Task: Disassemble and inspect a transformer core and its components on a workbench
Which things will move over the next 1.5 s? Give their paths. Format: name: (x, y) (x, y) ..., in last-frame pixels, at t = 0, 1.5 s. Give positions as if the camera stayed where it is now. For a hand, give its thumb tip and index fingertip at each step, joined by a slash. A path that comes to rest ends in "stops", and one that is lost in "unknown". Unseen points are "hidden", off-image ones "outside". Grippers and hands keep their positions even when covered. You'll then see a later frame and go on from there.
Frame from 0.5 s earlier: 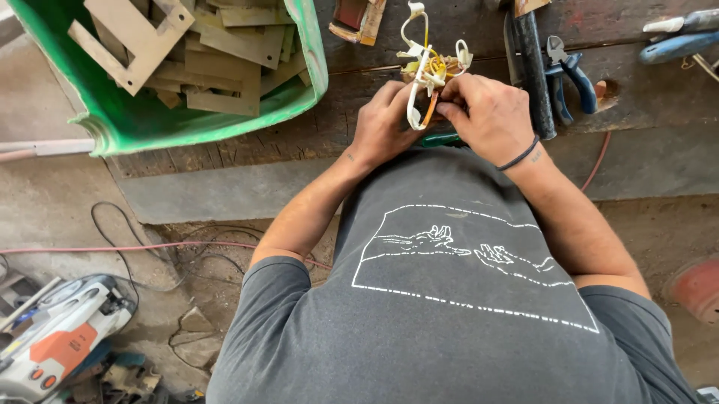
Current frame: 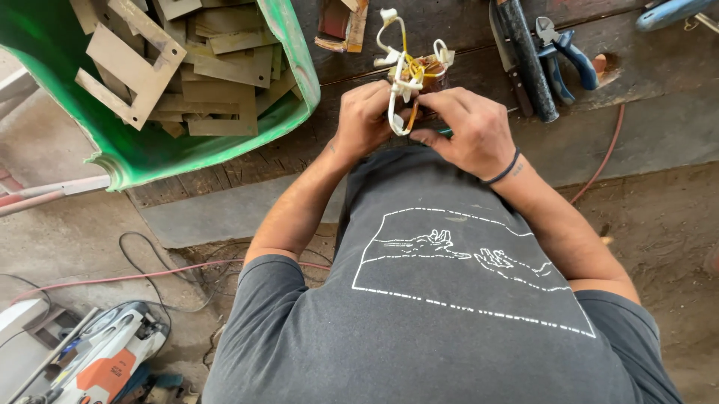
left hand: (415, 108)/(406, 99) (429, 113)/(420, 89)
right hand: (412, 128)/(422, 101) (431, 110)/(430, 106)

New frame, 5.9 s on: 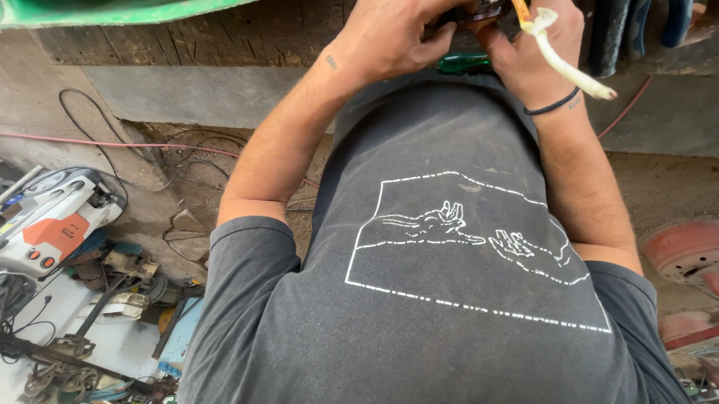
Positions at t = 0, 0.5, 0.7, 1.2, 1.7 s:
small transformer coil with white and yellow wires: (477, 11) (477, 6) (476, 2) outside outside
right hand: (473, 16)/(509, 14) (474, 12)/outside (487, 40)/outside (486, 40)/(475, 33) (476, 7)/outside

